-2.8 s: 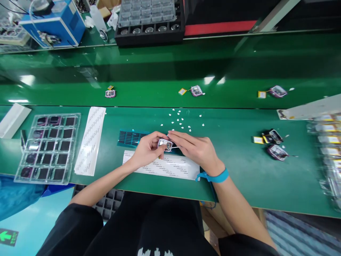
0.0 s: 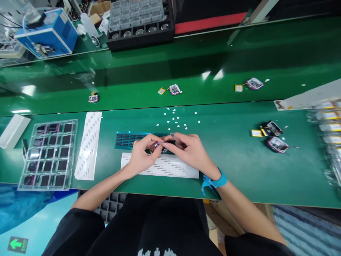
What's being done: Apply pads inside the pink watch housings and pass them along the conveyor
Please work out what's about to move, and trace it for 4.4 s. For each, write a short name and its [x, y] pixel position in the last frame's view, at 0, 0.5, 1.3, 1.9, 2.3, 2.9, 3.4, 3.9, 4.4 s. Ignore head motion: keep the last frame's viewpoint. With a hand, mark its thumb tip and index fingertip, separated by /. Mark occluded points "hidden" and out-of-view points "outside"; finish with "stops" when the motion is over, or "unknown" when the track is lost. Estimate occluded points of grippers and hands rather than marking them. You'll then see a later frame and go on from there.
pink watch housing with battery: [159, 146] [161, 143] [173, 163] [174, 162] [174, 162] [175, 157] [174, 157] [172, 156] [167, 150]
metal tweezers: [174, 137] [173, 136] [212, 174] [213, 172] [210, 167] [204, 159] [202, 158] [201, 164] [191, 160]
left hand: [163, 146]/[161, 145] [165, 144]/[166, 137] [176, 163]/[179, 163] [176, 162]/[179, 162] [177, 162]/[181, 161] [174, 166]/[183, 151] [171, 165]/[181, 151] [170, 161]/[179, 153] [163, 153]/[174, 145]
right hand: [164, 142]/[164, 144] [164, 139]/[166, 143] [210, 166]/[206, 185] [208, 167]/[205, 183] unknown

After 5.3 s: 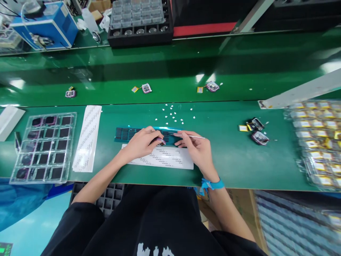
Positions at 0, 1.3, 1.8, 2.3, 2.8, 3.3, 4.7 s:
pink watch housing with battery: [159, 141] [156, 127] [152, 123] [148, 122] stops
metal tweezers: [191, 136] [184, 121] [181, 139] [169, 147] [167, 147] [169, 142] [177, 136]
left hand: [160, 139]/[164, 141] [157, 125]/[157, 128] [153, 122]/[151, 126] [150, 122]/[147, 124] [150, 122]/[148, 125] [153, 120]/[146, 126] [155, 122]/[150, 124]
right hand: [181, 133]/[176, 133] [181, 120]/[175, 112] [176, 137]/[171, 131] [163, 144]/[154, 138] [162, 145]/[152, 139] [164, 141]/[159, 130] [173, 134]/[167, 125]

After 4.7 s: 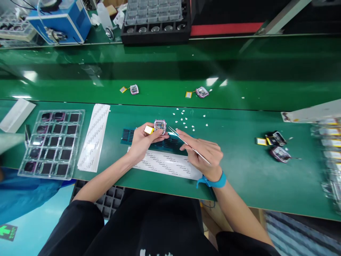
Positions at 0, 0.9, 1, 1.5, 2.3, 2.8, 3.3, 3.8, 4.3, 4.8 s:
pink watch housing with battery: [160, 127] [160, 130] [162, 131] [162, 132] [160, 133] [159, 132] [161, 128] [162, 130] [162, 133] [163, 136]
metal tweezers: [190, 146] [187, 156] [188, 156] [188, 145] [183, 170] [183, 168] [185, 156] [189, 153] [185, 154] [184, 158]
left hand: [165, 129]/[160, 129] [165, 130]/[156, 134] [166, 130]/[157, 134] [166, 131]/[157, 136] [166, 130]/[156, 137] [165, 129]/[155, 136] [166, 128]/[159, 131] [166, 131]/[158, 135] [165, 134]/[161, 136] [164, 136]/[161, 139]
right hand: [185, 143]/[181, 135] [179, 151]/[175, 144] [180, 151]/[176, 144] [181, 144]/[172, 138] [175, 158]/[164, 154] [173, 157]/[163, 153] [176, 151]/[174, 144] [180, 149]/[175, 143] [183, 152]/[173, 148] [179, 153]/[169, 147]

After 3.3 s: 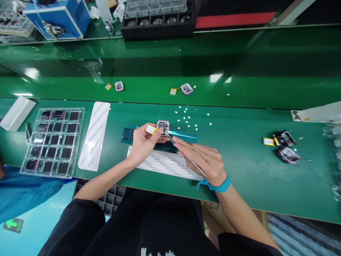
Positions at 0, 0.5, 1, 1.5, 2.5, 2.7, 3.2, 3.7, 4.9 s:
pink watch housing with battery: [163, 128] [163, 129] [162, 133] [163, 137] [109, 91] stops
pink watch housing with battery: [119, 86] [119, 86] [119, 86] [119, 86] [106, 86] [103, 88] [134, 99] [174, 142] [174, 144]
metal tweezers: [188, 156] [191, 154] [187, 155] [186, 159] [191, 147] [193, 149] [202, 140] [190, 153] [188, 153]
left hand: [168, 127]/[161, 130] [168, 130]/[159, 135] [167, 133]/[163, 135] [166, 136]/[162, 138] [112, 82]/[110, 80] [108, 86]/[106, 85] [137, 93]/[133, 91] [176, 139]/[176, 135] [175, 140]/[177, 138]
right hand: [178, 151]/[177, 145] [182, 149]/[177, 143] [186, 153]/[175, 148] [181, 154]/[171, 148] [188, 142]/[186, 138] [187, 142]/[186, 138] [201, 139]/[188, 136] [177, 142]/[175, 138] [182, 138]/[174, 135]

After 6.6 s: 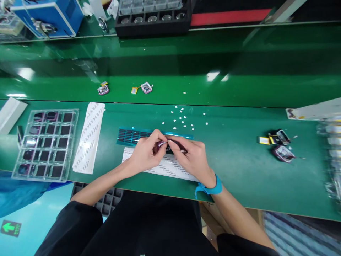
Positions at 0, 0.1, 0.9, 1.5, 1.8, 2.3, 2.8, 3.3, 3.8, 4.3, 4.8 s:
pink watch housing with battery: [161, 146] [162, 146] [171, 149] [179, 161] [180, 165] [182, 171] [180, 161] [180, 159] [178, 159] [177, 160] [168, 149]
metal tweezers: [180, 149] [181, 146] [206, 163] [228, 178] [218, 176] [226, 175] [216, 167] [214, 163] [212, 162] [216, 170] [199, 147]
left hand: [166, 145]/[164, 144] [166, 145]/[165, 144] [174, 149]/[173, 147] [181, 162]/[179, 163] unknown
right hand: [170, 143]/[163, 138] [169, 141]/[164, 140] [188, 135]/[178, 149] [212, 166]/[206, 166] [212, 168]/[198, 173] [222, 170]/[206, 172] [209, 159]/[193, 162] [206, 156]/[190, 158] [202, 155]/[188, 160] [208, 162]/[193, 158] [188, 144]/[180, 142]

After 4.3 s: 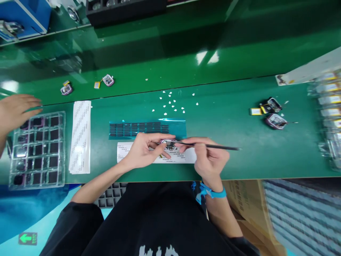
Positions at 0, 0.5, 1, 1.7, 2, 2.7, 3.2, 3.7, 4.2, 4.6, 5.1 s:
pink watch housing with battery: [169, 144] [159, 136] [162, 137] [135, 109] [142, 114] [133, 113] [135, 112] [136, 113] [130, 90] [114, 77] [114, 77]
pink watch housing with battery: [108, 80] [108, 80] [108, 80] [108, 80] [108, 80] [108, 80] [108, 80] [108, 80] [108, 80] [76, 80] [124, 93]
metal tweezers: [207, 146] [190, 128] [184, 129] [189, 124] [174, 129] [170, 138] [171, 139] [177, 134] [178, 131] [179, 127] [199, 117]
left hand: [169, 143]/[175, 137] [160, 134]/[165, 137] [161, 136]/[168, 136] [140, 112]/[143, 112] [147, 115]/[147, 118] [146, 117]/[135, 123] [150, 117]/[142, 121] [151, 116]/[144, 115] [136, 97]/[131, 92] [89, 86]/[91, 80] [130, 92]/[122, 93]
right hand: [199, 140]/[184, 139] [179, 127]/[171, 127] [174, 127]/[166, 125] [175, 116]/[170, 106] [169, 127]/[160, 120] [164, 132]/[151, 124] [164, 133]/[150, 127] [165, 130]/[155, 122] [167, 127]/[157, 119] [169, 123]/[159, 115] [193, 118]/[178, 120]

